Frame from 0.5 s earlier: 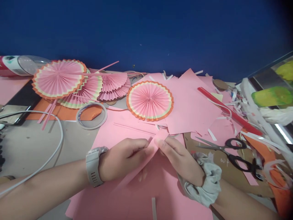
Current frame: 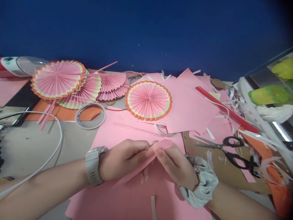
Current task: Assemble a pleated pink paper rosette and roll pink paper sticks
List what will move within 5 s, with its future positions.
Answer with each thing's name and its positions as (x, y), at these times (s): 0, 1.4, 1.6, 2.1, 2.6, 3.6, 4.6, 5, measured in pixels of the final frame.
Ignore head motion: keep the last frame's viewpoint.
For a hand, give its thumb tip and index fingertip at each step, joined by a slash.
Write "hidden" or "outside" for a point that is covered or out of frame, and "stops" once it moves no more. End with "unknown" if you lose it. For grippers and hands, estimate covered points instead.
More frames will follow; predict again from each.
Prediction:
long pink paper strip: (142, 164) (150, 153) (149, 151) (152, 151) (152, 152) (155, 149) (187, 134) (190, 135)
left hand: (154, 150)/(148, 167) (153, 151)/(141, 162) (152, 150)/(143, 164) (155, 151)/(143, 162) (153, 150)/(143, 162) (153, 149)/(147, 162) (151, 143)/(148, 157) (150, 142)/(147, 157)
right hand: (152, 149)/(159, 166) (170, 124)/(169, 134) (172, 124)/(171, 134) (174, 124)/(172, 134) (174, 124)/(172, 132) (148, 150)/(157, 163) (170, 130)/(178, 152) (172, 131)/(176, 152)

